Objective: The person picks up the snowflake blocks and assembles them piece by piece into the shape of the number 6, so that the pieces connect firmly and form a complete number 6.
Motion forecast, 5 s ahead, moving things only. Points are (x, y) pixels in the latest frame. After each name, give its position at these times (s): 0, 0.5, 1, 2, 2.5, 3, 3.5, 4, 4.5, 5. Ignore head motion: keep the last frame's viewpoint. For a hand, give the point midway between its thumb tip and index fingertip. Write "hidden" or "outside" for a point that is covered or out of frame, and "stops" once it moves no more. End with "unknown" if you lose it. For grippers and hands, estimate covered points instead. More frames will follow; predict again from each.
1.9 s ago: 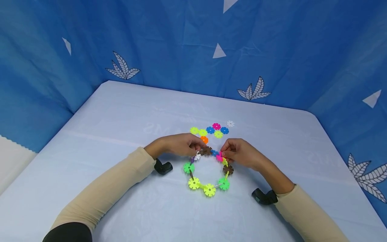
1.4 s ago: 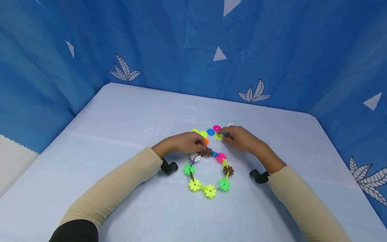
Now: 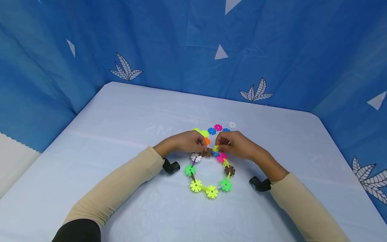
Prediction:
neon yellow snowflake block: (216, 149) (214, 149) (211, 150) (208, 151) (210, 150) (207, 147) stops
orange snowflake block: (207, 141) (207, 141) (207, 141) (207, 141) (207, 141) (212, 143) (215, 146) (213, 145) stops
right hand: (217, 150) (216, 152) (213, 152) (211, 154) (211, 146) (213, 148) (217, 145) (214, 143) (212, 143) (210, 144)

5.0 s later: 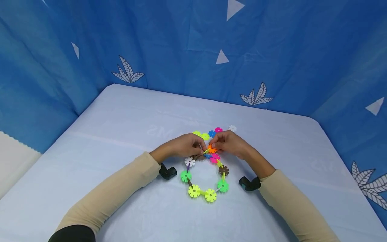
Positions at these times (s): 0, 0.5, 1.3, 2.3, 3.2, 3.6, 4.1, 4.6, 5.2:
orange snowflake block: (212, 149) (212, 148) (208, 146) (208, 148) (208, 148) (205, 149) stops
blue snowflake block: hidden hidden (229, 137) (212, 142) (211, 143) (209, 144) stops
white snowflake block: hidden hidden hidden hidden hidden hidden hidden (205, 133) (213, 141)
right hand: (211, 146) (218, 139) (229, 138) (214, 143) (212, 146) (207, 139) (196, 143) (204, 134) (212, 138)

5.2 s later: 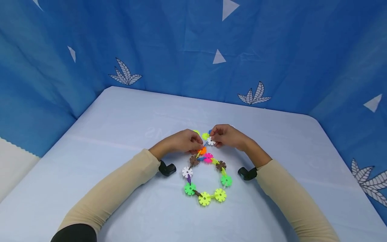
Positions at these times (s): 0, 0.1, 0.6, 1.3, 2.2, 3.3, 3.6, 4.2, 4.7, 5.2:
neon yellow snowflake block: (205, 136) (205, 136) (205, 136) (205, 136) (213, 137) (212, 142) stops
right hand: (210, 138) (210, 137) (208, 139) (207, 140) (215, 137) (214, 144) (213, 144) (212, 144) (204, 131) (198, 136)

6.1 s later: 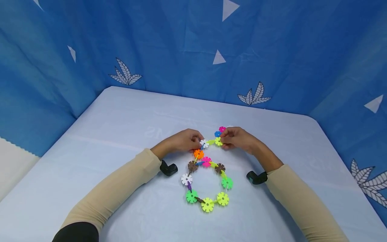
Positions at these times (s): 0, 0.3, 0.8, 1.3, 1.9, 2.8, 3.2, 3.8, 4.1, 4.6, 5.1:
multicolored snowflake block ring: (207, 183) (207, 184) (207, 183) (207, 184) (208, 183) (207, 183) (207, 184) (210, 186) (213, 185) (218, 184) (218, 184)
neon yellow snowflake block: (218, 141) (216, 142) (215, 142) (215, 143) (215, 142) (215, 142) (214, 141) (211, 139) (210, 137) stops
blue snowflake block: (218, 134) (218, 134) (218, 134) (218, 134) (218, 135) (220, 143) (218, 142) (216, 139) (214, 136) stops

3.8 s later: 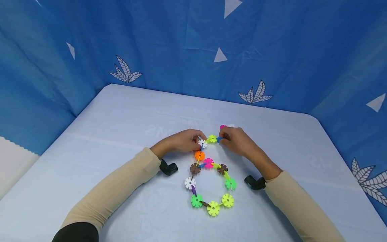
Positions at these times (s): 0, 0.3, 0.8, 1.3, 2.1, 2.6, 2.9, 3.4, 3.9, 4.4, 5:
multicolored snowflake block ring: (211, 185) (214, 184) (219, 183) stops
white snowflake block: (232, 126) (232, 126) (232, 126) (232, 126) (232, 126) (232, 126) (232, 126) (233, 135) (224, 139) stops
left hand: (204, 146) (203, 145) (202, 141) (203, 137) (204, 138) (205, 137) (206, 136) stops
right hand: (220, 142) (218, 138) (217, 138) (217, 138) (215, 139) (220, 135) (230, 129) (234, 134) (226, 137) (226, 138) (224, 140)

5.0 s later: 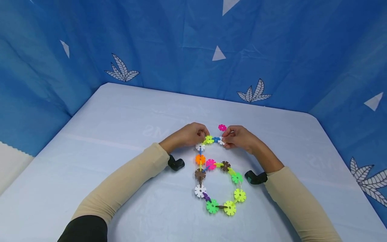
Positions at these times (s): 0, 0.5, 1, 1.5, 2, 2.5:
pink snowflake block: (222, 128) (222, 128) (230, 133) (230, 142) (229, 142) (228, 139)
right hand: (223, 140) (223, 133) (229, 136) (231, 143) (230, 144) (229, 142)

